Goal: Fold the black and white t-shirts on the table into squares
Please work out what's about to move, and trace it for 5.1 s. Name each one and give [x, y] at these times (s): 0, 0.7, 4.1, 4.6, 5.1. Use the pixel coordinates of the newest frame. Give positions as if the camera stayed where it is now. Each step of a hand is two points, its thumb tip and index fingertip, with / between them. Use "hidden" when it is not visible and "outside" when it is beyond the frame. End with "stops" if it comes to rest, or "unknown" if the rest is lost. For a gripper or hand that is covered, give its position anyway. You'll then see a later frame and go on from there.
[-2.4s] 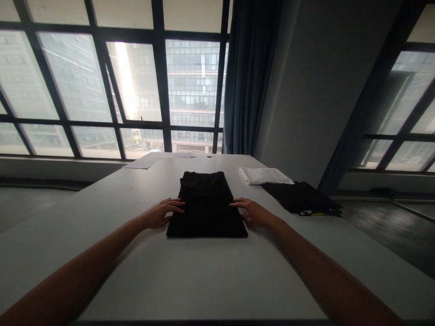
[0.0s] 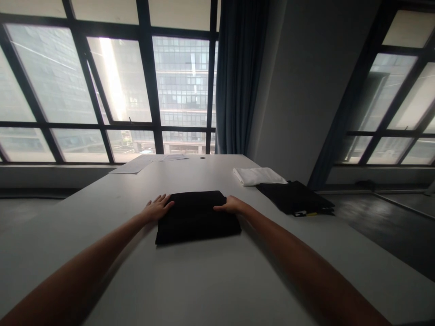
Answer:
black t-shirt: [196, 216] hidden hidden [258, 174] [258, 174]
left hand: [174, 201]/[170, 195] [168, 200]/[169, 199] [192, 229]/[181, 238] [195, 240]/[189, 248] [197, 240]/[187, 246]

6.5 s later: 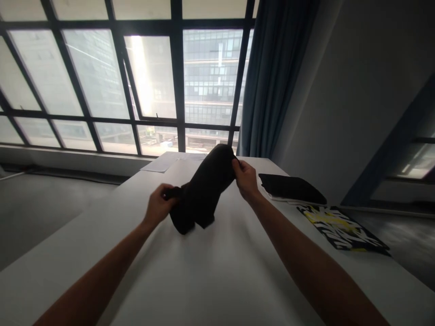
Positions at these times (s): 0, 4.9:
black t-shirt: [292, 188] [184, 229]
left hand: [177, 194]/[174, 190] [163, 231]/[166, 219]
right hand: [233, 158]/[231, 165] [220, 209]/[226, 211]

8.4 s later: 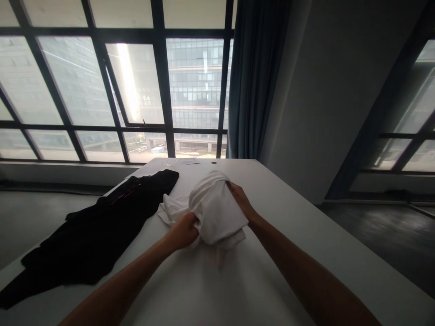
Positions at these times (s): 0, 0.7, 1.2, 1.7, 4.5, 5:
white t-shirt: [214, 208] [145, 223] [105, 201] [98, 224] stops
white t-shirt: [171, 213] [171, 213] [181, 225] [182, 249] [118, 208] [191, 232]
left hand: [203, 227]/[208, 226] [101, 202]/[102, 201] [100, 221]/[97, 226] [160, 250]/[167, 236] [83, 214]/[90, 197] [220, 288]/[238, 281]
right hand: [225, 181]/[220, 190] [185, 163]/[191, 165] [179, 205]/[180, 195] [196, 210]/[197, 217] [194, 229]/[193, 222] [239, 225]/[233, 223]

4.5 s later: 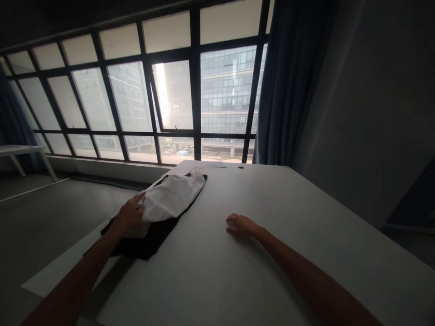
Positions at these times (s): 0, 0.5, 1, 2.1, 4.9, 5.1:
white t-shirt: [170, 199] [232, 230] [241, 234] [252, 269] [249, 257] [240, 269]
left hand: [144, 201]/[147, 189] [259, 291]/[279, 289] [230, 249]/[224, 227] [244, 318]/[243, 281] [200, 244]/[197, 244] [205, 231]/[203, 229]
right hand: [227, 229]/[225, 223] [277, 233]/[269, 230] [284, 242]/[277, 239] [290, 255]/[282, 231] unknown

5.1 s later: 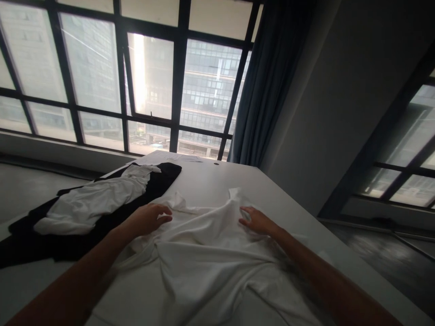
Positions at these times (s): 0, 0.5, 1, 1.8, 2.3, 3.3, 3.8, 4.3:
white t-shirt: [207, 258] [218, 253] [218, 227] [219, 220] [225, 225] [233, 226] [228, 226] [228, 225]
left hand: [171, 220]/[170, 219] [176, 231]/[176, 204] [193, 192]/[187, 186] [179, 219]/[180, 208] [151, 248]/[160, 223] [143, 240]/[143, 235] [153, 226]/[154, 224] [156, 213]/[149, 219]
right hand: [239, 218]/[241, 205] [248, 222]/[253, 207] [245, 197]/[250, 192] unknown

